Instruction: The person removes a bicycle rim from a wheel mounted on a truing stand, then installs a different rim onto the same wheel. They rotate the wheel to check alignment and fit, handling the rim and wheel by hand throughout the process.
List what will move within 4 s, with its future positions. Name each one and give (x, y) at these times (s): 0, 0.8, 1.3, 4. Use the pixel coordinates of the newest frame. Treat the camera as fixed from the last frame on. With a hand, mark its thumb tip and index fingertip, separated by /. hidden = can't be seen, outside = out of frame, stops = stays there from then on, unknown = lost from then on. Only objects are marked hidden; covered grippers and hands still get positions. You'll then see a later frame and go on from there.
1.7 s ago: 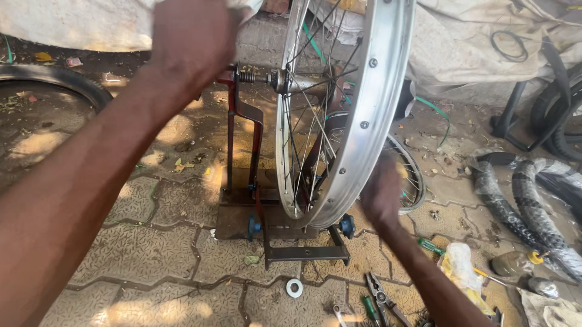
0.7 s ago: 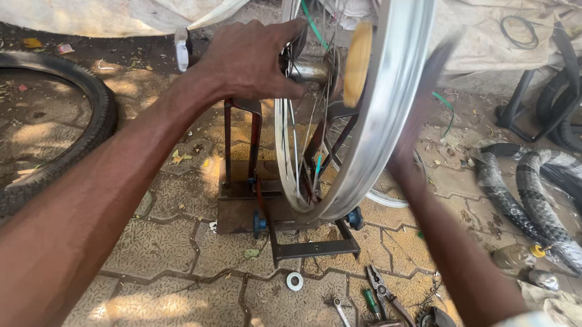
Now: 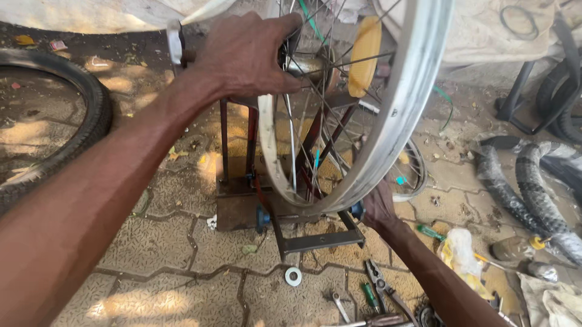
silver spoked wheel with rusty hub: (344, 73) (335, 74) (340, 71) (483, 225)
black and silver spoked wheel: (382, 154) (382, 154) hidden (431, 130)
left hand: (295, 84)/(285, 36) (293, 67)/(284, 11) (310, 79)/(276, 30) unknown
right hand: (362, 152)/(354, 146) (409, 119)/(405, 98) (372, 98)/(389, 62) (452, 139)/(467, 133)

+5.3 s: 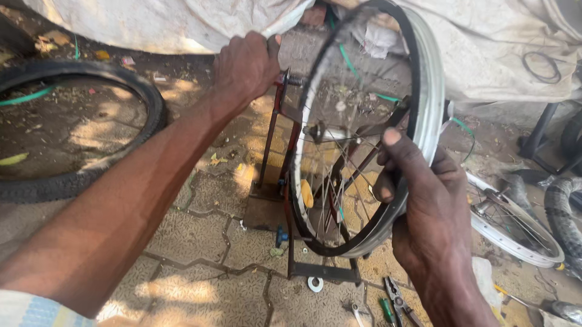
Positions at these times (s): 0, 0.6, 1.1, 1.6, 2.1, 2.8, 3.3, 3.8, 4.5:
black and silver spoked wheel: (364, 132) (337, 151) stops
star-shaped metal clamp knob: (250, 59) (255, 83) stops
left hand: (277, 39)/(264, 65) (277, 144)/(277, 135) (275, 155)/(281, 147) (278, 159)/(282, 143) (271, 142)/(277, 137) (281, 154)/(273, 151) (281, 153)/(278, 146) (283, 155)/(270, 152) (287, 155)/(276, 148)
right hand: (391, 137)/(390, 140) (382, 156)/(367, 155) (355, 155)/(349, 160) (357, 156)/(350, 152) (339, 170)/(344, 159) (357, 152)/(348, 151) (348, 167)/(351, 145) (350, 166)/(356, 144) (341, 169)/(340, 151)

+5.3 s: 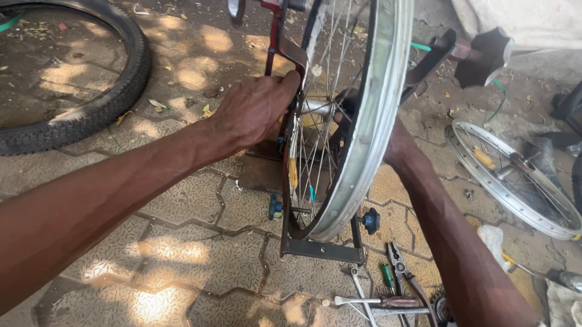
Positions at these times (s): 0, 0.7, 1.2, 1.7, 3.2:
black and silver spoked wheel: (346, 109) (345, 107) (345, 105) (343, 104) (460, 102)
star-shaped metal clamp knob: (236, 9) (236, 9) (236, 9) (236, 9) outside
left hand: (277, 96)/(283, 90) (283, 101)/(281, 106) (280, 98)/(265, 112) (286, 98)/(287, 90) outside/(268, 5)
right hand: (341, 135)/(341, 103) (344, 125)/(346, 114) (351, 121)/(356, 100) (352, 112)/(354, 98) (523, 86)/outside

